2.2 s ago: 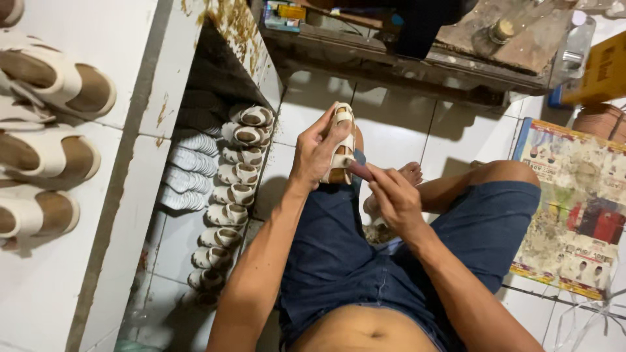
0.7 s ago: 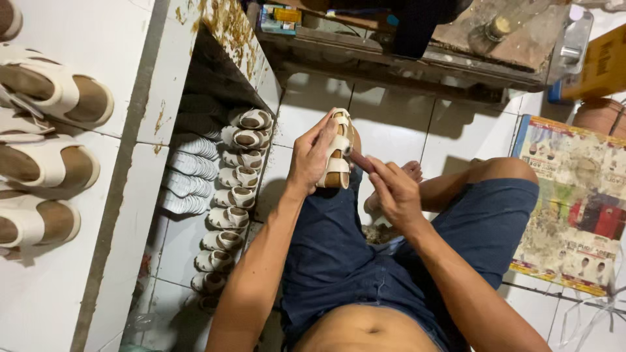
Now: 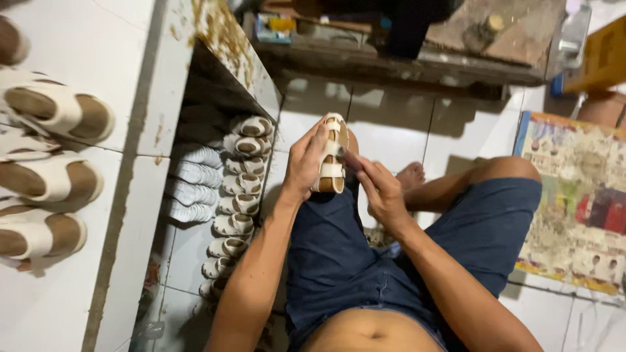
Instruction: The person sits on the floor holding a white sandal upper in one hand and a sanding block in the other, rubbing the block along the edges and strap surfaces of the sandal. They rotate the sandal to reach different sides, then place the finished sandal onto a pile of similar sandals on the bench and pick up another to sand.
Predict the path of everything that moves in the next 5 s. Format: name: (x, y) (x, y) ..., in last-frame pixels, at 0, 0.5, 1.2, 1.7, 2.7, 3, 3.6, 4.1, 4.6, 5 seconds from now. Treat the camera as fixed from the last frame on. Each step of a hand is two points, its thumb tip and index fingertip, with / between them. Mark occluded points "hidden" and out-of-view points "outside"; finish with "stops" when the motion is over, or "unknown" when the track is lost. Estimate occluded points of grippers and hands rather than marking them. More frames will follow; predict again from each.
reddish-brown tube-shaped sanding tool: (354, 161) (359, 138) (373, 143) (368, 149) (356, 140) (363, 142) (374, 136) (376, 139) (373, 143) (373, 147)
white strappy sandal on a wooden last: (333, 154) (342, 148) (344, 148) (345, 147) (348, 127) (346, 129) (347, 139) (346, 142) (351, 147) (352, 145)
left hand: (325, 127)/(331, 113) (357, 163)/(354, 118) (360, 161)/(356, 121) (362, 168)/(358, 126) (360, 157)/(361, 113) (357, 158)/(357, 114) (361, 157)/(360, 117) (360, 158)/(359, 120) (362, 167)/(362, 126) (363, 173)/(364, 128)
right hand: (359, 171)/(356, 151) (370, 156)/(368, 134) (382, 156)/(378, 135) (379, 161)/(374, 141) (378, 149)/(374, 130) (376, 152)/(373, 132) (379, 150)/(377, 128) (385, 150)/(380, 132) (383, 156)/(380, 134) (380, 166)/(379, 146)

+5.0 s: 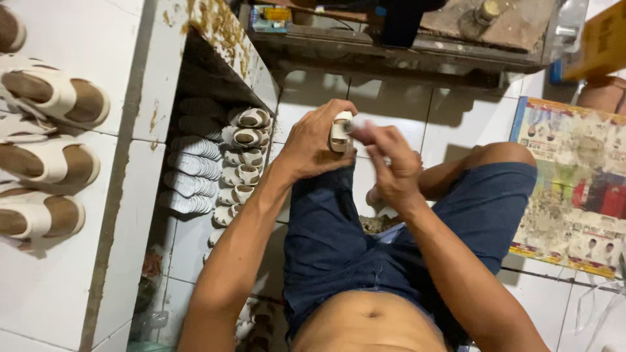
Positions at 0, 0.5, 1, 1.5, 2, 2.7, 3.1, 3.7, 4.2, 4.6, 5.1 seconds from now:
reddish-brown tube-shaped sanding tool: (362, 134) (391, 78) (353, 124) (361, 130) (400, 109) (423, 104) (419, 101) (422, 120) (406, 119) (431, 115) (398, 144)
white strappy sandal on a wooden last: (340, 132) (389, 131) (325, 123) (338, 103) (345, 88) (356, 72) (369, 71) (383, 69) (402, 87) (396, 100) (396, 110)
left hand: (351, 159)/(351, 114) (415, 120)/(385, 74) (318, 94)/(324, 95) (326, 70)/(336, 72) (341, 56)/(352, 58) (338, 33)/(343, 12) (369, 20)/(361, 7) (396, 20)/outside (408, 45)/(399, 17) (412, 59)/(405, 30) (408, 76)/(399, 44)
right hand: (369, 153)/(367, 132) (371, 124)/(378, 102) (364, 137)/(360, 114) (374, 136)/(372, 115) (403, 123)/(405, 97) (421, 118)/(424, 89) (427, 113)/(432, 83) (434, 129)/(434, 102) (450, 118)/(450, 94) (449, 122)/(451, 93) (438, 145)/(440, 121)

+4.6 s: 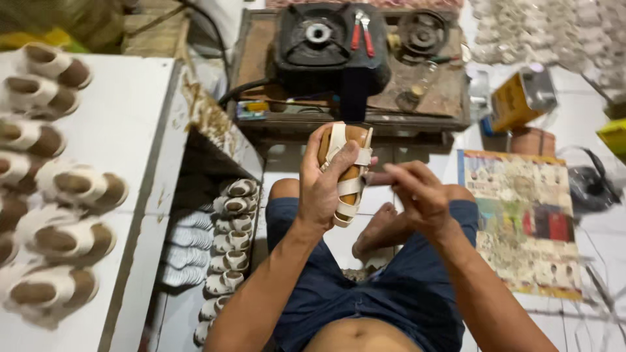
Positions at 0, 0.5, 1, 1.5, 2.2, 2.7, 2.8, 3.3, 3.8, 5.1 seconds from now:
reddish-brown tube-shaped sanding tool: (379, 179) (358, 204) (397, 176) (385, 186) (390, 196) (390, 172) (409, 167) (408, 208) (383, 232) (345, 170)
white strappy sandal on a wooden last: (348, 172) (350, 179) (340, 189) (349, 197) (340, 205) (355, 206) (355, 190) (347, 169) (338, 182) (228, 242)
left hand: (352, 145)/(346, 126) (352, 156)/(344, 134) (342, 162)/(339, 143) (345, 169)/(344, 150) (344, 182)/(341, 160) (368, 174)/(373, 158) (347, 149)/(363, 145) (260, 131)/(332, 119) (274, 137)/(337, 150) (218, 226)/(208, 239)
right hand: (395, 182)/(388, 162) (389, 200)/(385, 183) (402, 187)/(400, 167) (397, 190)/(395, 170) (400, 203)/(397, 184) (401, 187)/(385, 178) (396, 184)/(383, 183) (356, 197)/(372, 172) (347, 208)/(366, 189) (330, 187)/(325, 179)

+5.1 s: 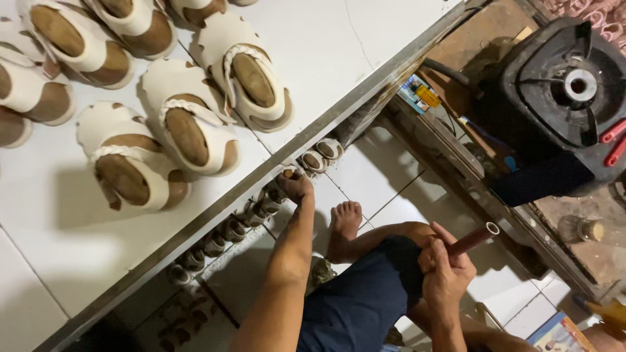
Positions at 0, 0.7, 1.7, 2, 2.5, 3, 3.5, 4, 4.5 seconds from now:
reddish-brown tube-shaped sanding tool: (469, 242) (416, 204) (435, 186) (461, 209) (529, 277) (451, 251) (440, 254) (457, 264) (482, 258)
white strappy sandal on a wooden last: (289, 180) (303, 163) stops
white strappy sandal on a wooden last: hidden (176, 299) (184, 316) (197, 298) (415, 250) (485, 270) (488, 273) (487, 271) (578, 315)
left hand: (292, 159)/(275, 161) (279, 206)/(256, 202) (206, 287)/(194, 294) (216, 290)/(229, 269) (377, 205)/(408, 166) (463, 211)/(460, 218) (462, 218)/(459, 224) (457, 216)/(455, 224) (518, 230)/(520, 205)
right hand: (438, 241)/(437, 226) (404, 221)/(407, 204) (417, 211)/(416, 207) (449, 224)/(430, 214) (528, 300)/(511, 267) (453, 272)/(463, 252) (446, 274)/(456, 257) (456, 275)/(467, 257) (483, 288)/(500, 273)

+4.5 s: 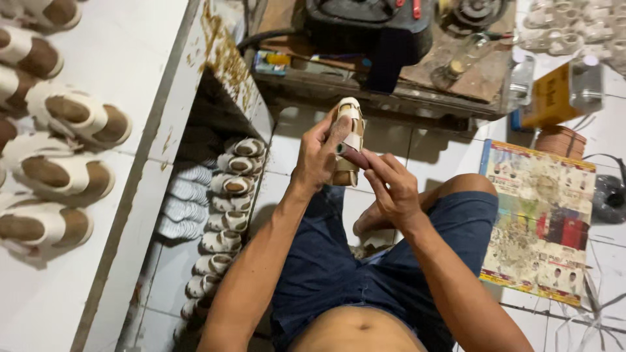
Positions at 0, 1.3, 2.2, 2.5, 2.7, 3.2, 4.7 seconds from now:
reddish-brown tube-shaped sanding tool: (356, 157) (407, 157) (330, 163) (341, 164) (335, 176) (374, 175) (334, 167)
white strappy sandal on a wooden last: (347, 142) (394, 159) (327, 173) (327, 171) (326, 171) (324, 167) (326, 175)
left hand: (343, 121)/(348, 104) (377, 134)/(382, 116) (319, 154)/(332, 161) (318, 154)/(331, 159) (317, 150)/(331, 160) (326, 162)/(321, 138) (337, 182)/(341, 156)
right hand: (373, 177)/(372, 158) (413, 174)/(419, 152) (346, 184)/(342, 166) (350, 180)/(348, 163) (347, 187)/(344, 168) (376, 189)/(376, 172) (352, 181)/(349, 164)

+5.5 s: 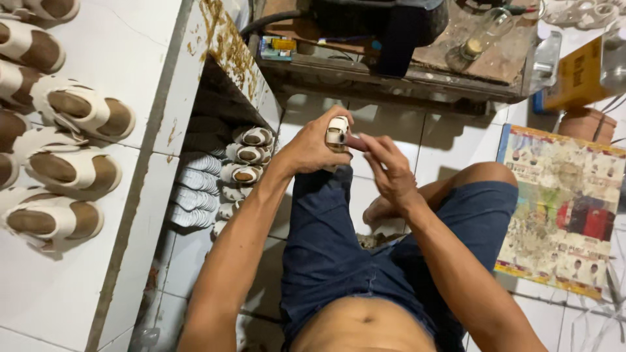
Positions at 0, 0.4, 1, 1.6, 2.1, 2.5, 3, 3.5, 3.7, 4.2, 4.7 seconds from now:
reddish-brown tube-shaped sanding tool: (354, 143) (367, 138) (360, 155) (345, 150) (363, 153) (362, 157) (351, 154) (392, 103) (361, 111) (365, 170) (356, 178)
white strappy sandal on a wooden last: (337, 137) (333, 136) (335, 141) (337, 151) (335, 153) (336, 156) (339, 147) (372, 155) (330, 157) (329, 157) (344, 154)
left hand: (346, 158)/(349, 125) (349, 157)/(351, 125) (348, 166)/(347, 130) (349, 173)/(347, 133) (349, 162)/(349, 131) (348, 168)/(350, 133) (349, 170)/(349, 130) (370, 139)/(368, 118) (315, 125)/(333, 134) (315, 123)/(330, 130) (325, 119)/(341, 124)
right hand: (366, 153)/(362, 134) (372, 149)/(370, 130) (366, 161)/(363, 142) (362, 167)/(357, 147) (370, 162)/(367, 145) (369, 166)/(366, 146) (365, 167)/(364, 150) (356, 144)/(379, 118) (370, 132)/(368, 113) (373, 178)/(370, 158) (375, 187)/(374, 170)

